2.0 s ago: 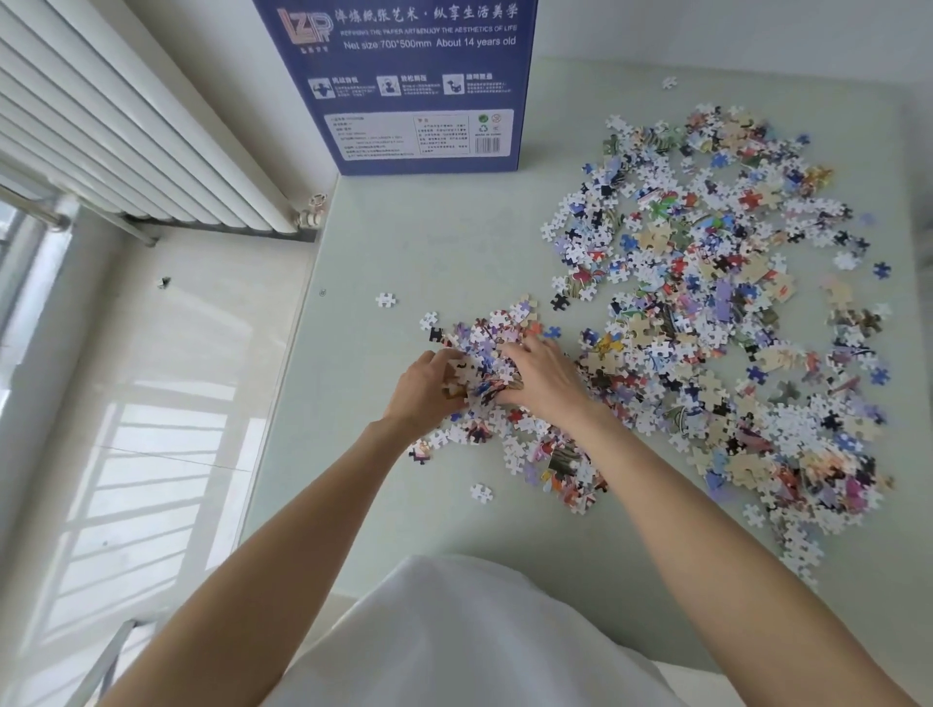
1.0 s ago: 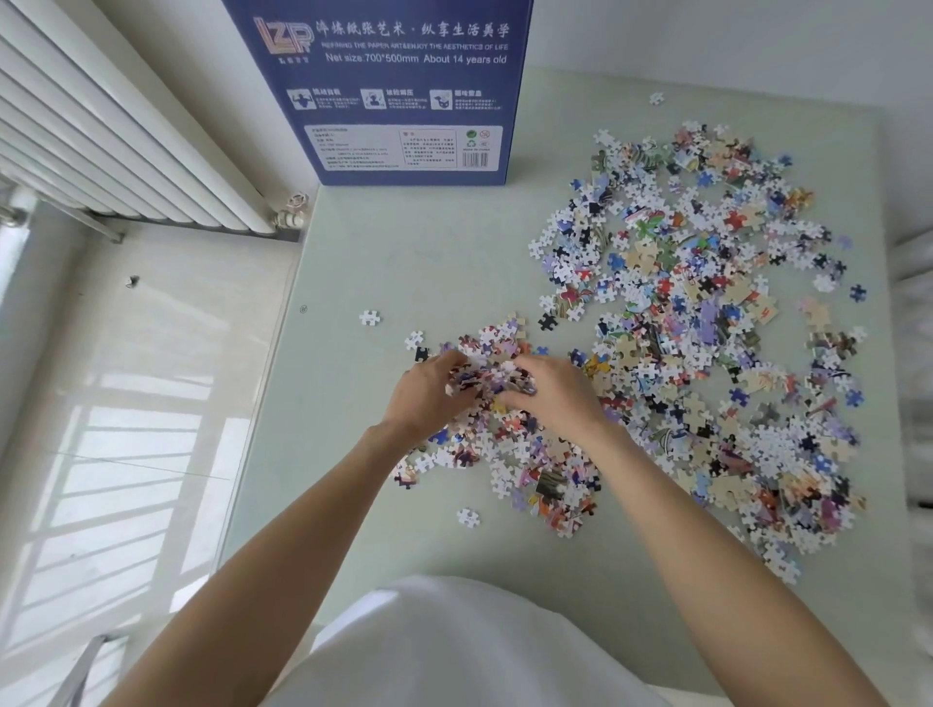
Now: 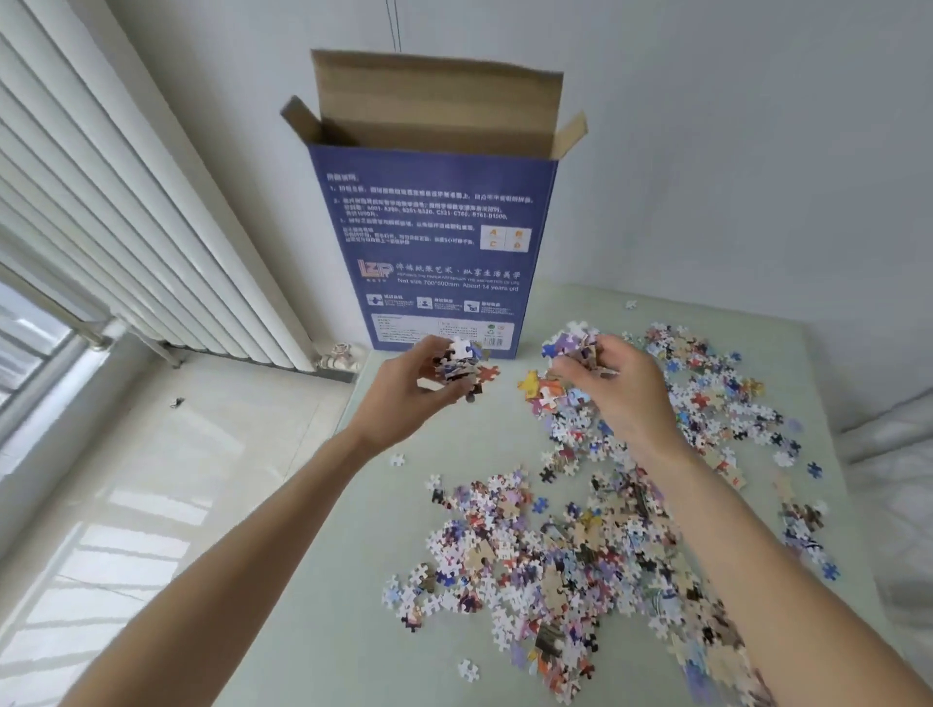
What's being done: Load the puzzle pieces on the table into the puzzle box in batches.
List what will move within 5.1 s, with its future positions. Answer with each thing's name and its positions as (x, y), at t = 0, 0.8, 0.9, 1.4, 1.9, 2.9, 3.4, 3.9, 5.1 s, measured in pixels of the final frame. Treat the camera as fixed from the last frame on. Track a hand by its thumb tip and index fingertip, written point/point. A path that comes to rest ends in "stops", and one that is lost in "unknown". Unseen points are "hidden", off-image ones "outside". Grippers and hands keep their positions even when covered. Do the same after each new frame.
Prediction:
handful of puzzle pieces: (461, 364) (421, 134) hidden hidden hidden hidden hidden hidden hidden
handful of puzzle pieces: (571, 350) (492, 111) (486, 118) hidden hidden hidden hidden hidden hidden
handful of puzzle pieces: hidden hidden hidden hidden hidden (460, 534) (460, 539) (457, 531) (428, 79)
handful of puzzle pieces: hidden hidden hidden hidden hidden (481, 534) (482, 542) (487, 534) (509, 94)
left hand: (472, 381)/(458, 356) (420, 137)/(423, 121) (416, 138)/(421, 126) (404, 134)/(415, 133) (409, 247)/(421, 241) (467, 572)/(462, 491) (467, 566)/(461, 519) (456, 538)/(459, 515) (440, 92)/(437, 70)
right hand: (552, 360)/(562, 360) (474, 119)/(493, 116) (470, 130)/(494, 130) (480, 110)/(472, 119) (508, 206)/(501, 208) (465, 573)/(485, 486) (468, 567)/(485, 520) (481, 544)/(480, 513) (501, 114)/(502, 92)

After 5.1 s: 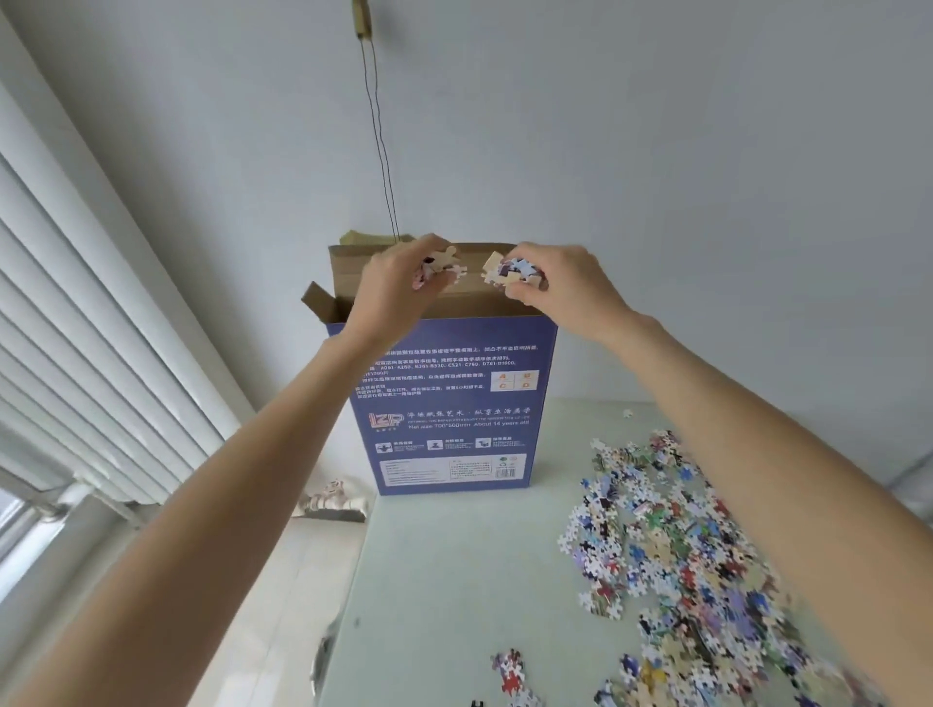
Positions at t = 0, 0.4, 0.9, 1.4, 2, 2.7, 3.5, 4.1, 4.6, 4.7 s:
handful of puzzle pieces: (440, 267) (427, 284) hidden hidden hidden hidden hidden hidden hidden hidden
handful of puzzle pieces: (512, 271) (498, 296) hidden hidden hidden hidden hidden hidden hidden hidden
left hand: (453, 277)/(447, 259) (446, 298)/(435, 276) (436, 284)/(442, 287) (492, 621)/(493, 588) outside outside/(512, 670) (645, 701)/(604, 634) (698, 705)/(647, 615) (687, 694)/(657, 617) (685, 688)/(659, 619)
right hand: (508, 288)/(504, 269) (488, 306)/(487, 290) (495, 283)/(492, 281) (600, 662)/(587, 626) outside outside (715, 699)/(711, 650) outside/(691, 617) (696, 700)/(676, 591) (693, 685)/(679, 604)

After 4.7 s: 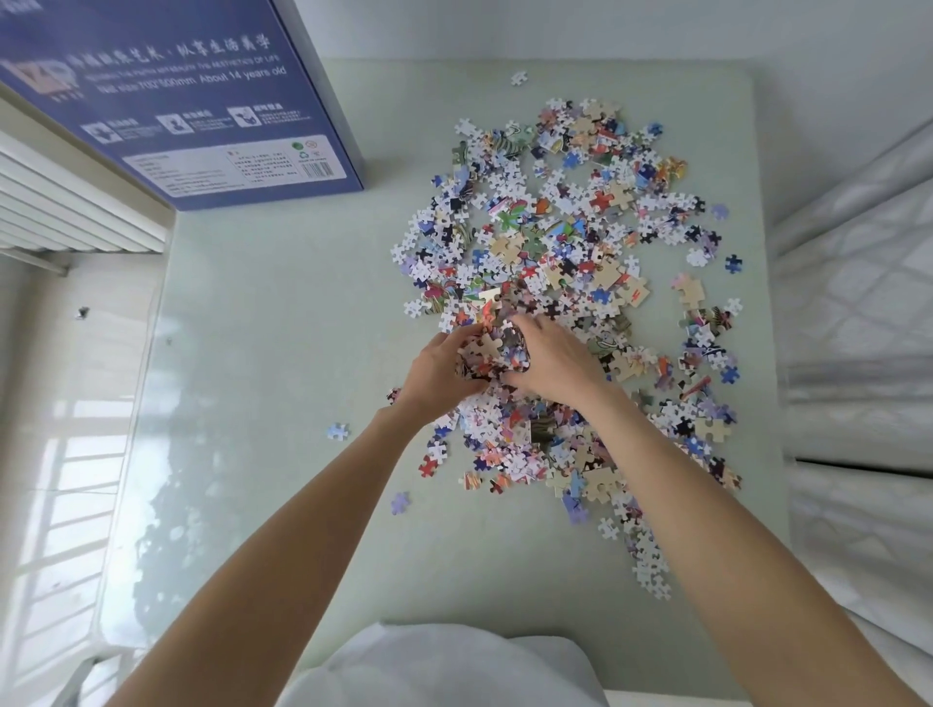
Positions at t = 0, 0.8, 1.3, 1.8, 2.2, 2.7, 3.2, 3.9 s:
handful of puzzle pieces: (477, 354) (485, 366) (459, 359) (368, 375) (0, 15) outside outside hidden
handful of puzzle pieces: (512, 350) (534, 347) (540, 354) (487, 363) (238, 61) outside outside hidden
left hand: (488, 381)/(481, 324) (500, 401)/(482, 332) (473, 370)/(460, 329) (377, 382)/(373, 348) (21, 43)/outside outside outside outside
right hand: (499, 379)/(508, 310) (523, 362)/(532, 322) (527, 365)/(536, 330) (461, 374)/(493, 336) (208, 112)/(226, 56) outside outside outside

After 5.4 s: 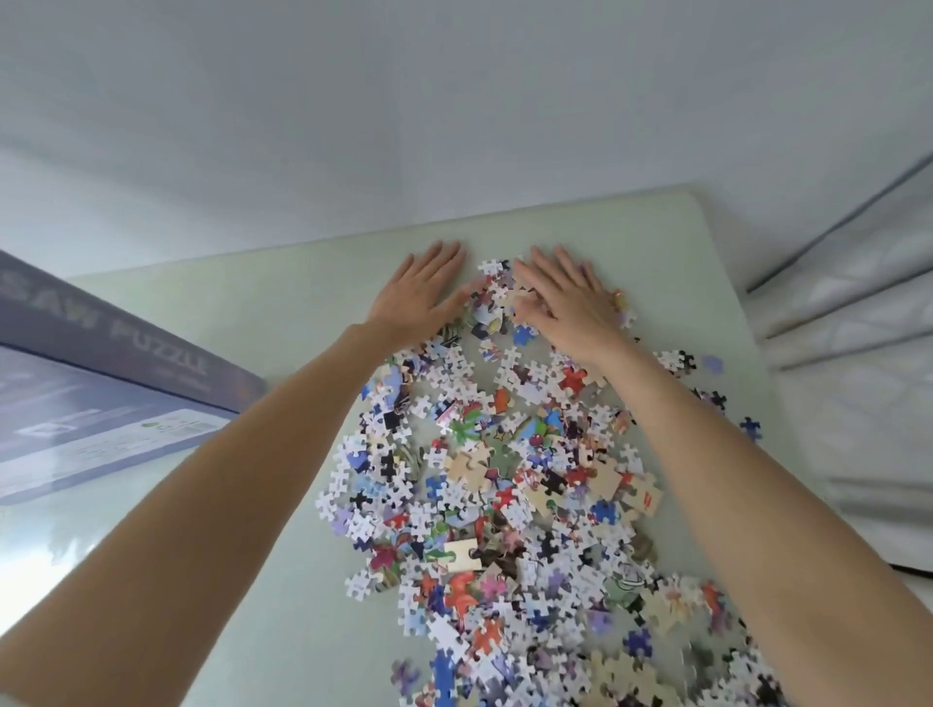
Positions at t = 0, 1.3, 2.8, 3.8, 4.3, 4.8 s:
handful of puzzle pieces: hidden hidden (454, 628) (402, 650) (344, 701) outside
handful of puzzle pieces: hidden hidden (532, 611) (524, 633) (484, 666) outside
left hand: (472, 287)/(461, 246) (557, 406)/(565, 364) (483, 666)/(439, 586) (409, 671)/(407, 623) outside/(357, 672) outside
right hand: (515, 297)/(515, 255) (589, 381)/(570, 338) (528, 655)/(521, 557) (517, 647)/(509, 595) (469, 687)/(460, 641) outside

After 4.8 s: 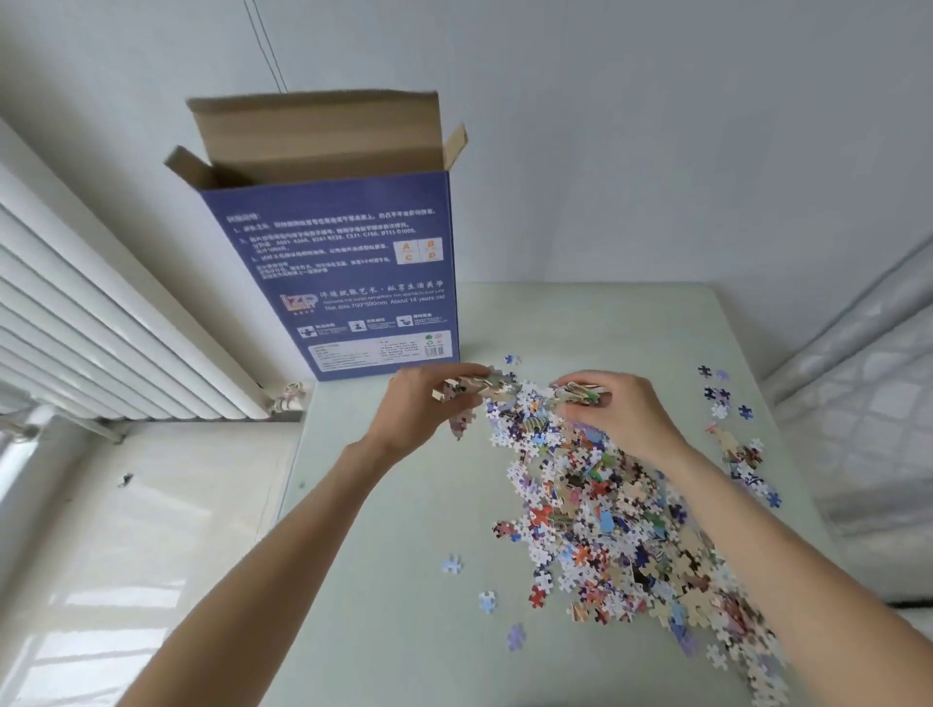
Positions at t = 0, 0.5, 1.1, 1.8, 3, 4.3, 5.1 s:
handful of puzzle pieces: (466, 386) (350, 71) (341, 165) hidden hidden hidden hidden
handful of puzzle pieces: (574, 394) (461, 120) (383, 140) hidden hidden hidden hidden
handful of puzzle pieces: hidden hidden hidden hidden (508, 408) (508, 423) (484, 369)
handful of puzzle pieces: hidden hidden hidden hidden (589, 411) (556, 416) (596, 367)
left hand: (477, 399)/(488, 375) (357, 87)/(363, 54) (331, 176)/(350, 155) (304, 179)/(314, 177) (514, 414)/(479, 384) (512, 434)/(503, 414) (496, 381)/(483, 358)
right hand: (556, 413)/(551, 384) (451, 154)/(445, 131) (378, 159)/(373, 137) (376, 156)/(367, 159) (576, 419)/(609, 385) (552, 430)/(547, 404) (575, 378)/(587, 353)

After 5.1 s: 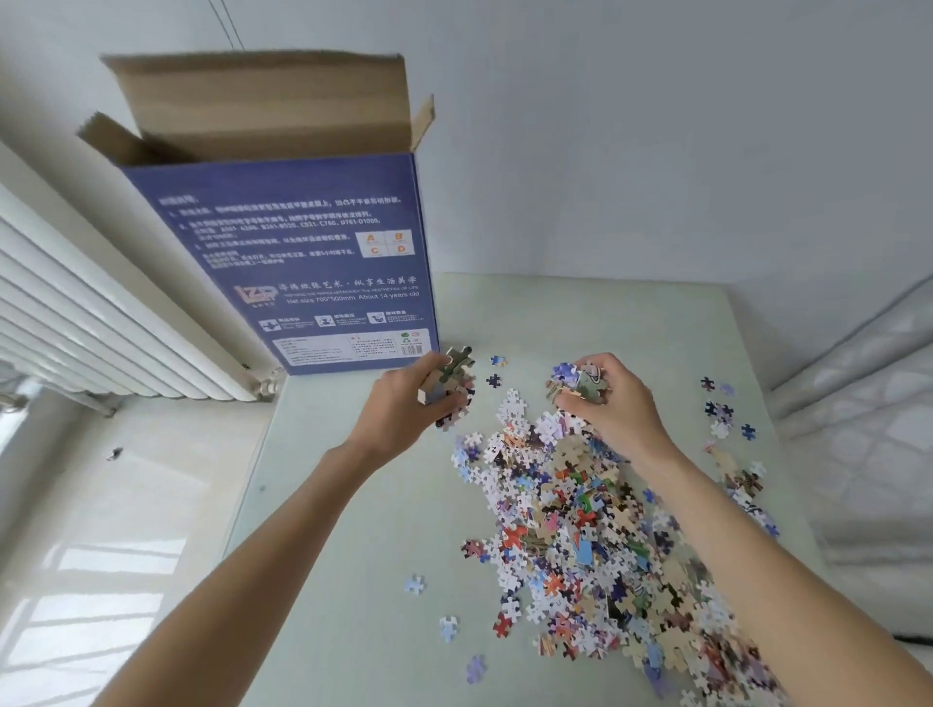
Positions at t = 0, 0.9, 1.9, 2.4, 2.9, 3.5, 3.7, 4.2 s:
handful of puzzle pieces: (449, 379) (278, 123) hidden hidden hidden hidden hidden hidden
handful of puzzle pieces: (577, 383) (314, 75) hidden hidden hidden hidden hidden hidden
handful of puzzle pieces: hidden hidden hidden hidden (510, 428) (514, 460) stops
handful of puzzle pieces: hidden hidden hidden hidden (548, 444) (543, 470) (539, 471) (558, 462)
left hand: (461, 394)/(450, 365) (283, 128)/(287, 127) (359, 272)/(374, 260) (498, 386)/(497, 352) (515, 428)/(506, 394) (515, 483)/(507, 436) (517, 483)/(509, 444) (515, 468)/(511, 443)
right hand: (552, 395)/(568, 365) (306, 105)/(294, 57) (453, 293)/(445, 287) (577, 436)/(586, 404) (537, 447)/(549, 416) (531, 493)/(547, 441) (532, 493)/(549, 450) (546, 475)/(554, 445)

